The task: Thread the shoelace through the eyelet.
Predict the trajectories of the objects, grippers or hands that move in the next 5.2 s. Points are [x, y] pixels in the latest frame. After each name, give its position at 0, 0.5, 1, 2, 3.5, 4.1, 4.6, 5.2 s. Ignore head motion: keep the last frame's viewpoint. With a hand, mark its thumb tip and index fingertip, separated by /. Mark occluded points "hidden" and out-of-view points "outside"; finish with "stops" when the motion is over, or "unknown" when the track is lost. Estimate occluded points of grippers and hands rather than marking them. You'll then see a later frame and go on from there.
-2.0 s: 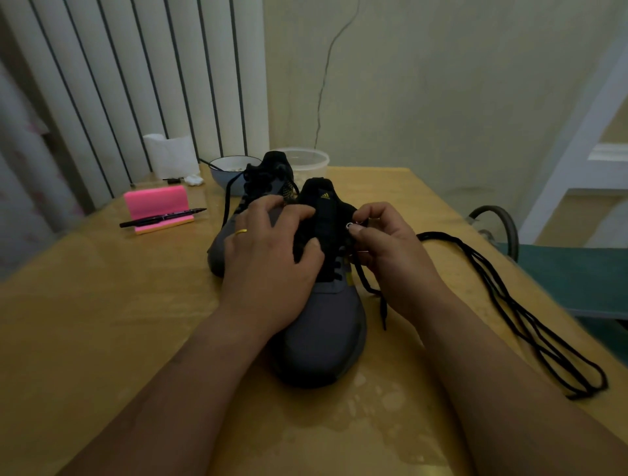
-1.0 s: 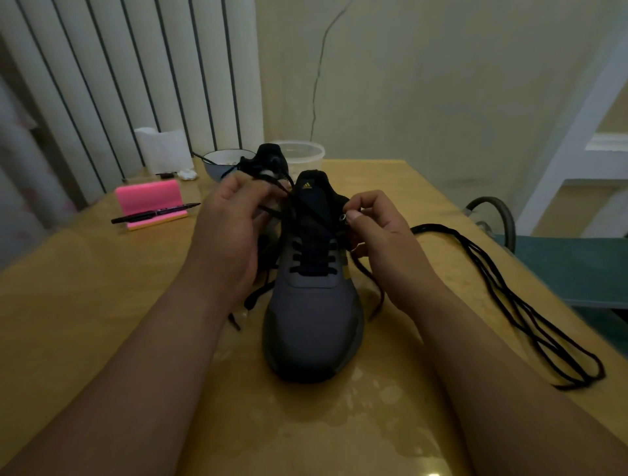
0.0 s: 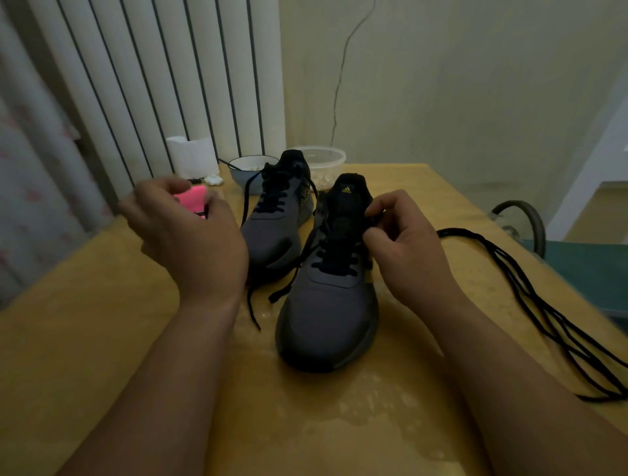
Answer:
gray sneaker: [334, 277] [347, 277] [349, 276] [352, 279] [355, 280] [346, 278] [349, 278] [352, 280]
black shoelace: [329, 250] [343, 247] [343, 245] [347, 248] [355, 252] [329, 249] [338, 248] [344, 248]
left hand: [207, 197]/[177, 185] [317, 227]/[316, 239] [330, 234]/[326, 215] [339, 222]/[341, 229] [344, 240]/[341, 238] [311, 214]/[320, 187] [315, 238]/[329, 204] [321, 243]/[331, 205]
right hand: [369, 233]/[368, 220] [371, 229]/[358, 222] [360, 216]/[373, 236] [358, 233]/[356, 232] [365, 227]/[359, 234] [336, 227]/[329, 216] [339, 242]/[342, 234] [343, 235]/[367, 245]

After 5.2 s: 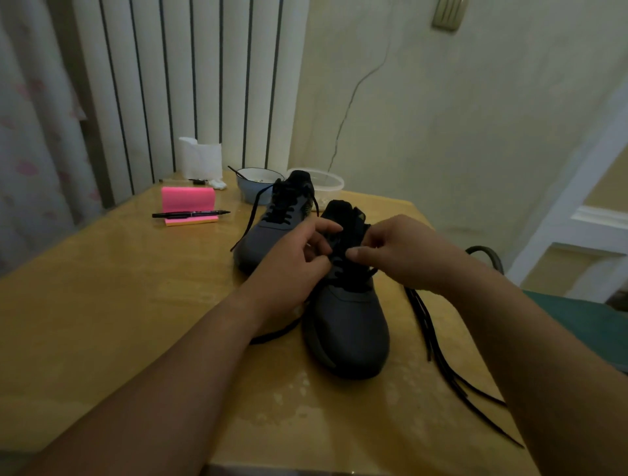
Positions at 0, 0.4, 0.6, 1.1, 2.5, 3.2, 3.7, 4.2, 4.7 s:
black shoelace: [345, 263] [355, 246] [354, 213] [322, 235] [343, 268] [373, 256] [344, 272] [354, 274] [354, 273]
left hand: [326, 256]/[339, 225] [357, 230]/[359, 233] [343, 153]/[346, 172] [285, 199]/[285, 159] [331, 255]/[327, 240] [313, 208]/[339, 211] [332, 267]/[326, 244] [342, 265]/[344, 266] [347, 260]/[345, 262]
right hand: [347, 251]/[365, 263] [374, 199]/[360, 212] [397, 190]/[382, 193] [369, 259]/[359, 232] [357, 264]/[361, 253] [433, 255]/[419, 254] [352, 267]/[368, 265] [366, 279]/[374, 269] [364, 279]/[374, 272]

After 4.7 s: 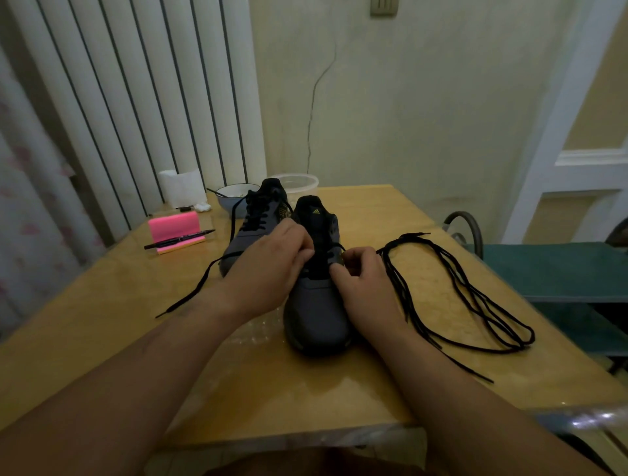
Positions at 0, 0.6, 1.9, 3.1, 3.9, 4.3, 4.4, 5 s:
black shoelace: [319, 259] [321, 259] [299, 255] [280, 255] [272, 275] [306, 263] [306, 263] [316, 263]
left hand: [311, 249]/[309, 251] [307, 263]/[308, 258] [279, 236]/[291, 253] [255, 230]/[260, 240] [237, 228]/[228, 237] [306, 268]/[290, 258] [320, 272]/[295, 256] [315, 273]/[295, 251]
right hand: [333, 263]/[343, 255] [331, 265]/[344, 255] [330, 265]/[344, 254] [332, 263]/[346, 254] [335, 260]/[344, 259] [336, 257]/[339, 245] [328, 256]/[326, 245] [330, 253]/[329, 251]

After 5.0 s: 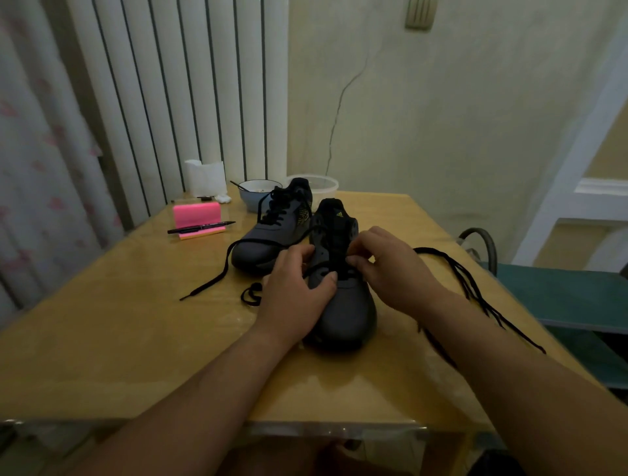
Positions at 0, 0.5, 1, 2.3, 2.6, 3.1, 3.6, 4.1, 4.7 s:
black shoelace: [341, 262] [348, 263] [356, 272] [373, 252] [374, 276] [380, 257] [386, 274] [353, 261] [355, 268]
left hand: [336, 272]/[317, 250] [330, 273]/[312, 247] [329, 272]/[312, 247] [330, 270]/[313, 245] [331, 272]/[315, 247] [328, 270]/[310, 237] [330, 271]/[312, 247] [314, 239]/[311, 247] [338, 246]/[343, 241]
right hand: [351, 255]/[350, 253] [352, 255]/[352, 273] [368, 270]/[368, 279] [391, 246]/[402, 260] [364, 244]/[372, 261] [400, 215]/[408, 220] [365, 250]/[376, 263] [361, 257]/[365, 267] [377, 254]/[374, 249]

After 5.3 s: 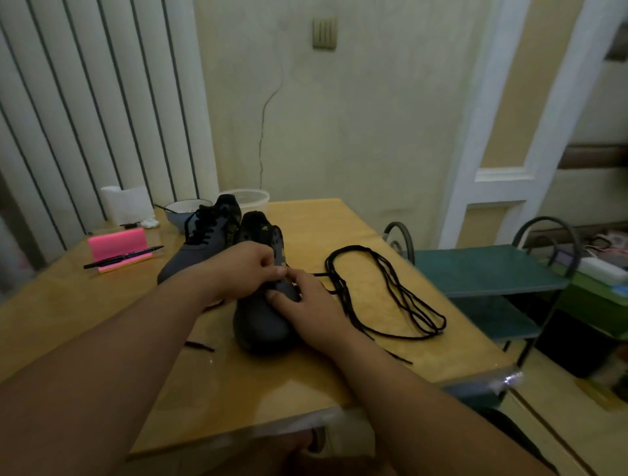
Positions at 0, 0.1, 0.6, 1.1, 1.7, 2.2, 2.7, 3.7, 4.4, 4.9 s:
black shoelace: [283, 275] [283, 270] [285, 271] [285, 270] [287, 266] [271, 253] [274, 256] [254, 218] [259, 275] [255, 277]
left hand: [284, 270]/[264, 278] [283, 265]/[268, 271] [290, 270]/[265, 284] [290, 268]/[275, 287] [288, 260]/[270, 268] [291, 206]/[282, 218] [296, 224]/[288, 229] [256, 186]/[258, 197] [264, 285]/[238, 284] [267, 294]/[245, 259]
right hand: [266, 289]/[279, 268] [270, 289]/[275, 272] [271, 291]/[277, 275] [270, 290]/[273, 278] [268, 287]/[271, 280] [269, 288]/[274, 276] [270, 287]/[279, 271] [269, 285]/[284, 267] [273, 266]/[274, 267] [255, 268]/[253, 280]

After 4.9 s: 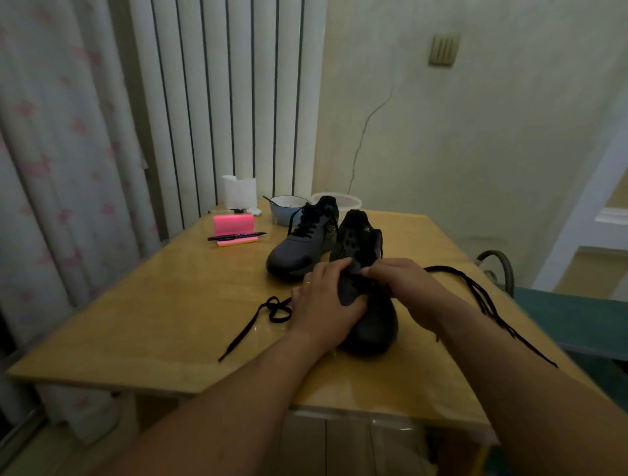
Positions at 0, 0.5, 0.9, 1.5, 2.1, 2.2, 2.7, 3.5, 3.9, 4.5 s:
black shoelace: [359, 277] [347, 280] [350, 281] [347, 285] [357, 283] [351, 288] [362, 277] [400, 300] [351, 287] [427, 303]
left hand: [366, 294]/[349, 258] [365, 294]/[338, 277] [365, 290]/[343, 287] [362, 289]/[346, 286] [364, 288]/[339, 291] [361, 287]/[338, 290] [364, 291]/[337, 292] [361, 288]/[336, 291] [356, 287]/[334, 292] [358, 284]/[337, 297]
right hand: [361, 268]/[356, 278] [340, 268]/[364, 287] [348, 267]/[358, 283] [340, 268]/[354, 279] [356, 264]/[371, 270] [348, 272]/[361, 278] [365, 261]/[376, 271] [399, 257]/[404, 270] [352, 273]/[359, 277] [409, 228]/[399, 243]

